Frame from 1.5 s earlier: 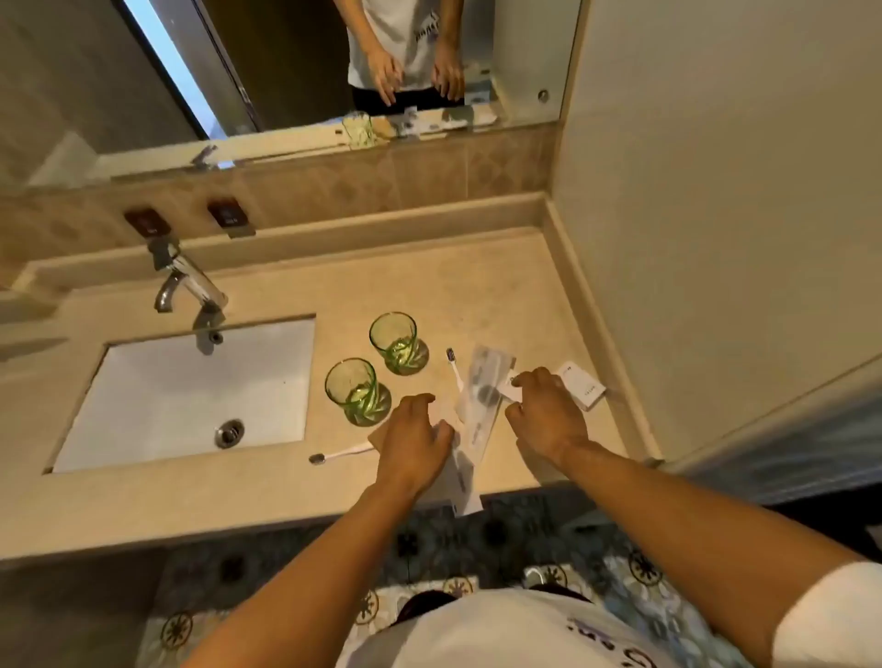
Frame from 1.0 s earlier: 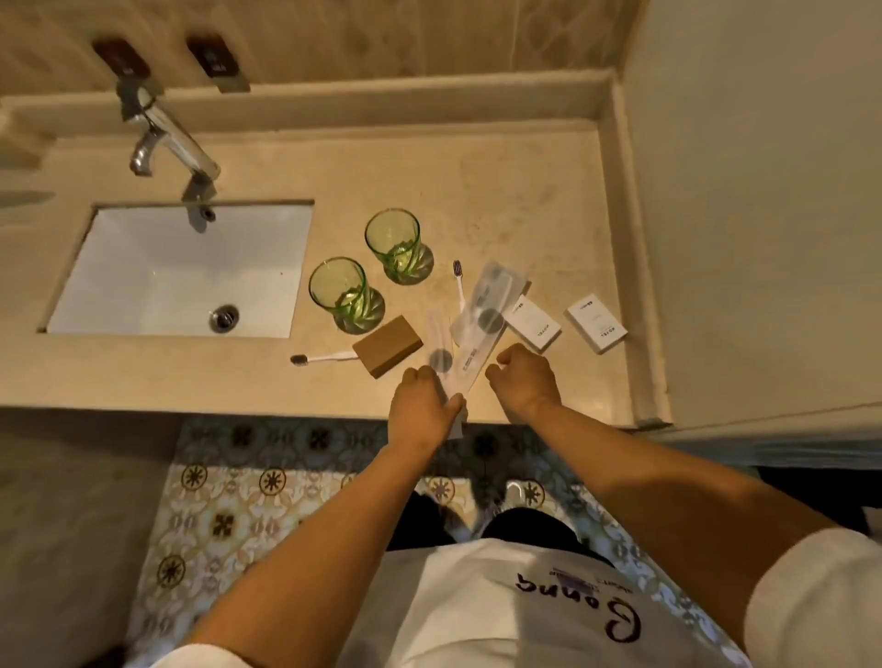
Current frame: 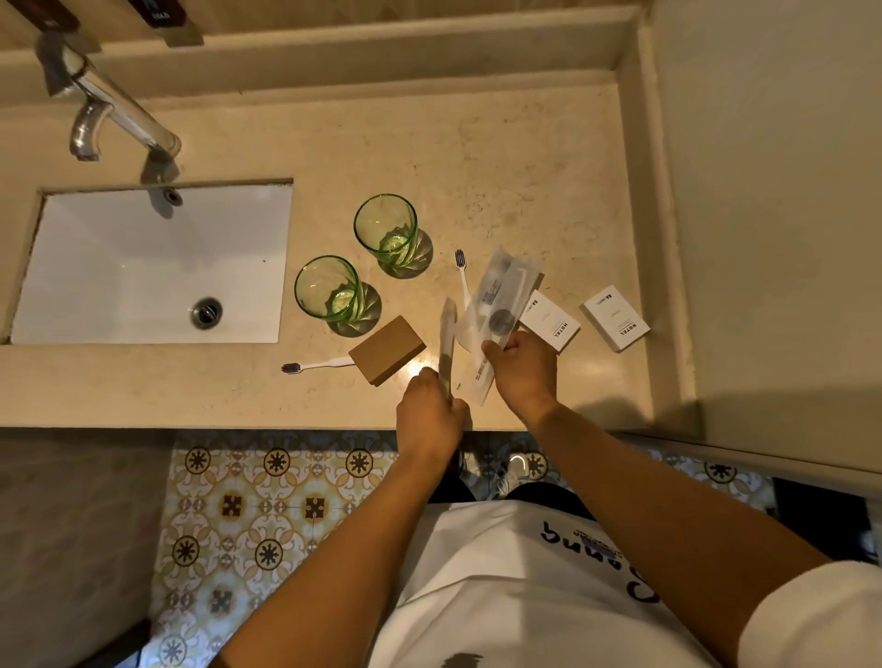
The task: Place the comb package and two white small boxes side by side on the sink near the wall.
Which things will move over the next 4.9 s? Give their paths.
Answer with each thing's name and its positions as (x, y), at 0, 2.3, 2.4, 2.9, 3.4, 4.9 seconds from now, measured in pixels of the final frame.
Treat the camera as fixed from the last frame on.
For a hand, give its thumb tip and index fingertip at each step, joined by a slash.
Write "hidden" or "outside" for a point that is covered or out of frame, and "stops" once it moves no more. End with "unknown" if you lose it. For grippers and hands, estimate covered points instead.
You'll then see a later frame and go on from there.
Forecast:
translucent comb package: (446, 353) (551, 139) (552, 139) (555, 146) (564, 134) (565, 131)
translucent comb package: (498, 329) (597, 126) (597, 128) (602, 134) (608, 121) (606, 127)
left hand: (453, 398)/(441, 392) (551, 165)/(537, 142) (552, 172)/(547, 137) (563, 183)/(564, 145) (574, 165)/(574, 130) (554, 157)/(552, 139)
right hand: (484, 341)/(493, 360) (587, 160)/(597, 154) (574, 173)/(591, 162) (567, 193)/(594, 164) (560, 174)/(599, 143) (583, 181)/(587, 162)

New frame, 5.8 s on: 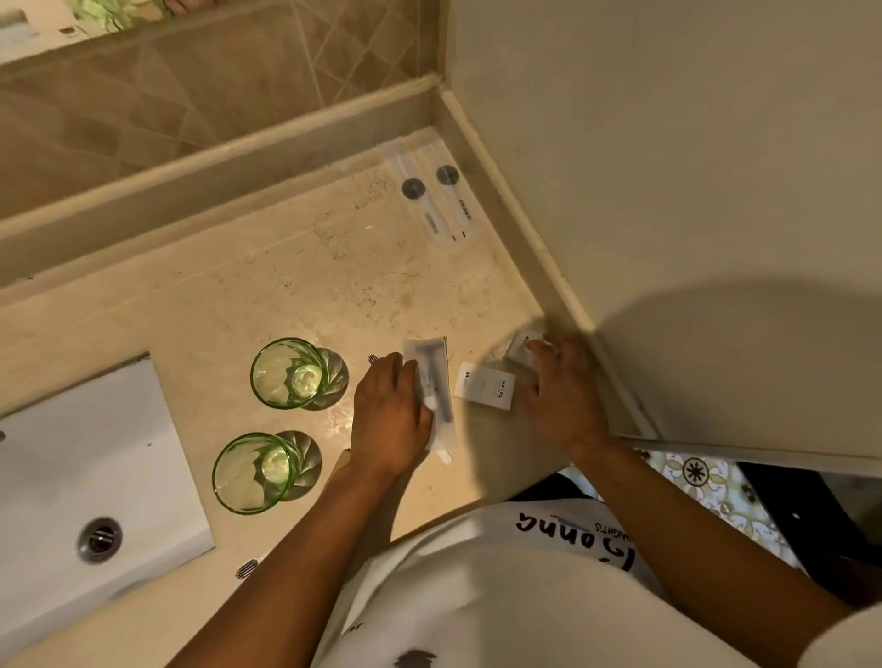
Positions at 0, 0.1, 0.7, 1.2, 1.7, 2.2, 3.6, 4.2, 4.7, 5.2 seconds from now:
small white box: (485, 386) (485, 386) (496, 389) (481, 374) (383, 259) (277, 224) (311, 187) (316, 183) (319, 189) (323, 187)
small white box: (524, 347) (524, 347) (523, 350) (517, 349) (456, 273) (391, 197) (354, 170) stops
left hand: (418, 414)/(409, 376) (420, 410)/(409, 375) (482, 411)/(488, 370) (480, 397)/(469, 357) (399, 276)/(363, 250) (296, 228)/(256, 218) (328, 181)/(294, 179) (330, 179)/(291, 172) (326, 217)/(323, 198) (330, 208)/(331, 196)
right hand: (533, 379)/(533, 345) (532, 376)/(527, 342) (531, 371)/(524, 343) (505, 365)/(520, 339) (442, 291)/(461, 264) (378, 208)/(394, 184) (378, 176)/(379, 154) (369, 187)/(371, 159) (367, 186)/(364, 166) (365, 185)/(363, 166)

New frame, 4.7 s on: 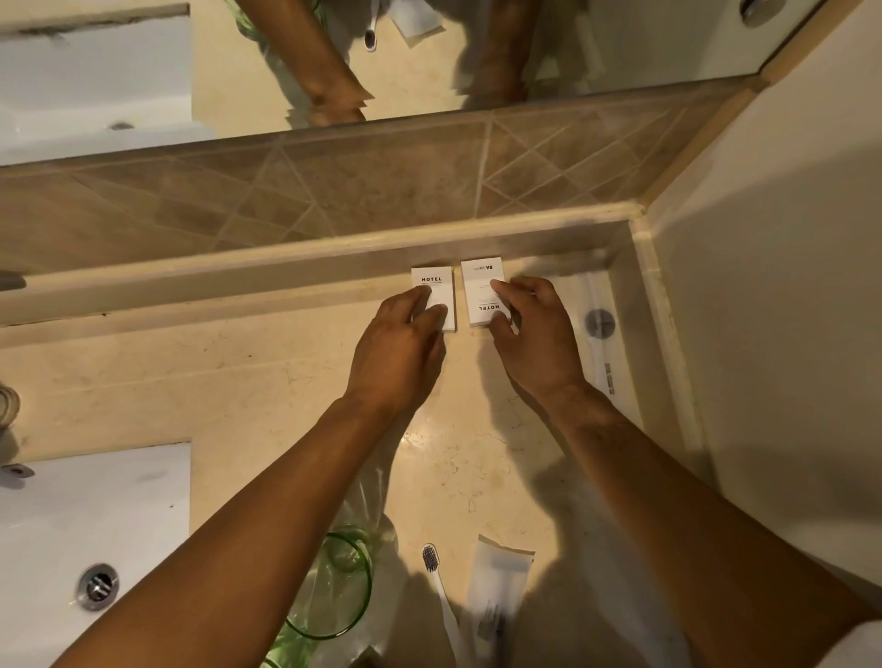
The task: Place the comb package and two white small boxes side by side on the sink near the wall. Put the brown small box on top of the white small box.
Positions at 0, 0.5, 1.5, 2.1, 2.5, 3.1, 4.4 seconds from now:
left hand: (432, 343)/(436, 315) (440, 332)/(445, 313) (441, 332)/(444, 312) (449, 342)/(448, 297) (457, 374)/(448, 320) (489, 612)/(496, 568) outside
right hand: (494, 315)/(498, 285) (490, 310)/(495, 280) (479, 315)/(492, 280) (481, 321)/(493, 282) (515, 388)/(530, 343) (537, 591)/(539, 543) outside/(367, 654)

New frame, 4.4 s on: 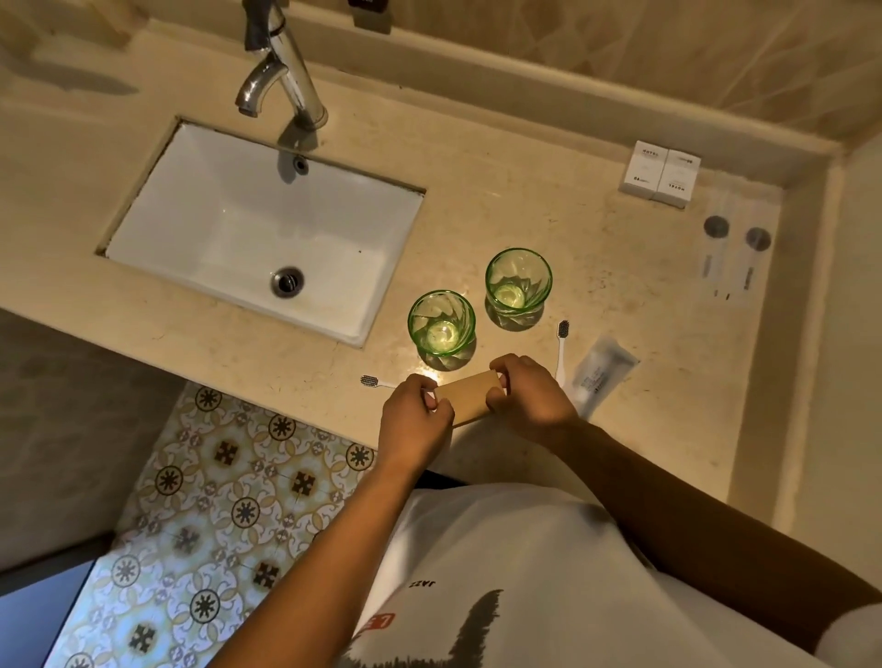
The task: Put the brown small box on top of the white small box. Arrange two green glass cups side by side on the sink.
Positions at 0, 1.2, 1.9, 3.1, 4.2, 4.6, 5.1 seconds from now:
small brown box: (469, 397) (677, 241) (666, 174) (672, 153) stops
green glass cup: (517, 284) (517, 284) (517, 284) (517, 284) (517, 284) (518, 282) (520, 251)
left hand: (442, 403)/(438, 390) (648, 237)/(638, 244) (631, 177)/(626, 164) (647, 138)/(647, 135) (472, 183)/(457, 154) (457, 161)/(435, 135) (453, 158)/(434, 135)
right hand: (490, 390)/(494, 367) (697, 243)/(685, 237) (702, 167)/(701, 163) (688, 168)/(687, 166) (544, 325)/(536, 258) (505, 320)/(520, 258) (499, 284)/(527, 230)

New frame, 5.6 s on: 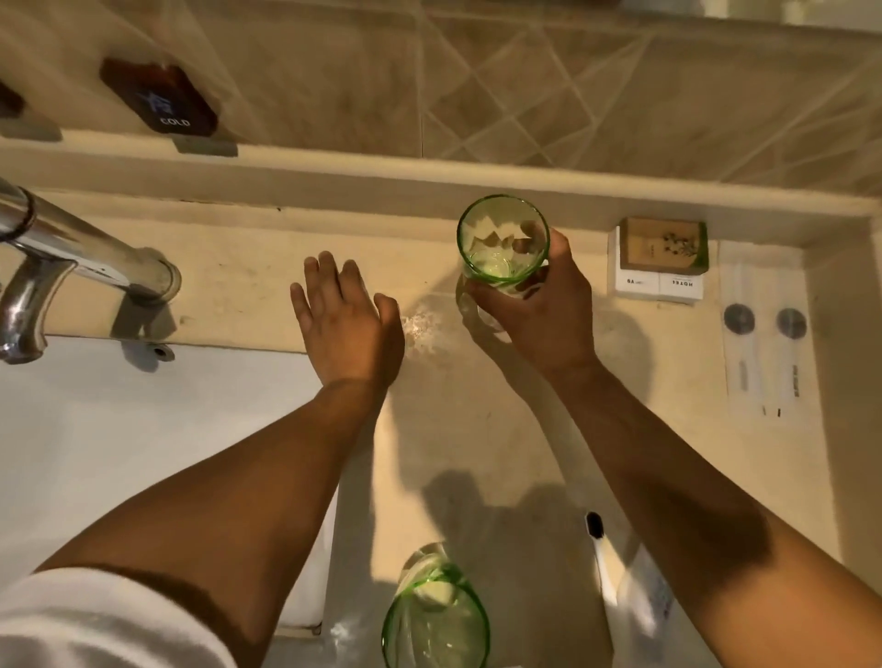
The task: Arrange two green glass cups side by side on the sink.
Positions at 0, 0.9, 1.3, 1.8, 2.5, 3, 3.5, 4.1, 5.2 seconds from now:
green glass cup: (503, 245) (491, 228) stops
translucent razor package: (652, 606) (652, 606) (652, 606) (652, 606) (650, 583) (596, 415) (552, 322) (560, 303) (562, 285)
left hand: (372, 300)/(347, 269) (376, 298)/(348, 269) (383, 300)/(349, 273) (396, 303)/(362, 274) (429, 330)/(398, 284) stops
right hand: (465, 285)/(521, 226) (452, 267)/(509, 213) (465, 284)/(520, 223) (564, 447)/(566, 417) (643, 568)/(687, 550) (608, 379)/(624, 420) (556, 291)/(566, 304) (552, 325)/(565, 299) (559, 309)/(576, 284)

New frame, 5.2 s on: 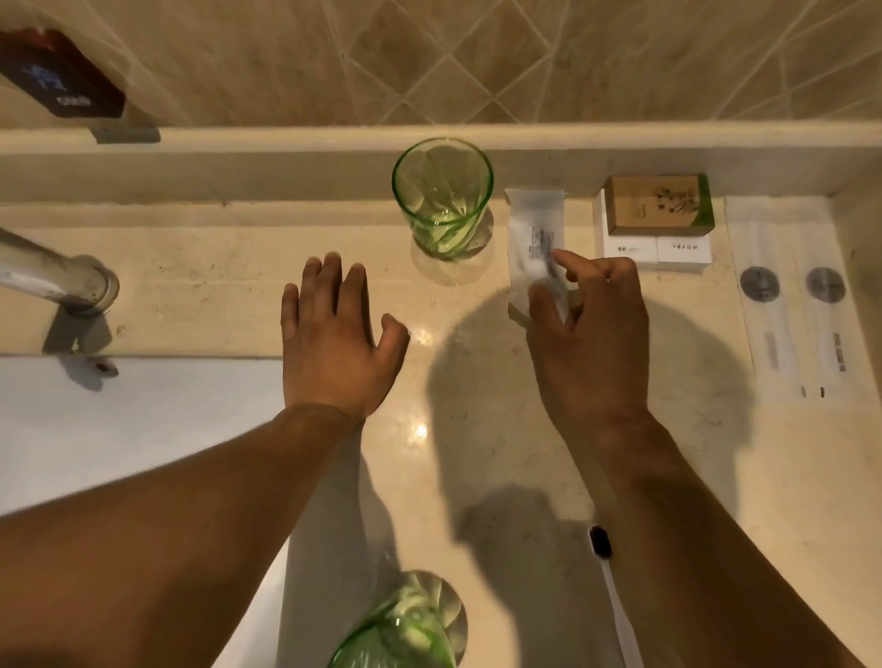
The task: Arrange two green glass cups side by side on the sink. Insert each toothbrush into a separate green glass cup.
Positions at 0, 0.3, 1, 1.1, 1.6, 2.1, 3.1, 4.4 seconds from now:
green glass cup: (400, 636) (400, 636) (438, 603) (464, 521) (372, 247) (322, 235) (323, 199) (321, 195)
left hand: (384, 317)/(352, 270) (384, 317)/(350, 271) (381, 315)/(350, 270) (380, 313)/(335, 266) (375, 309)/(299, 266) (395, 326)/(300, 257) (386, 318)/(296, 251) (369, 311)/(295, 274)
right hand: (535, 281)/(555, 252) (498, 500)/(453, 455) outside/(406, 545) (449, 630)/(438, 456) (322, 300)/(398, 195) (274, 272)/(345, 192) (277, 225)/(371, 167) (627, 602)/(640, 604)

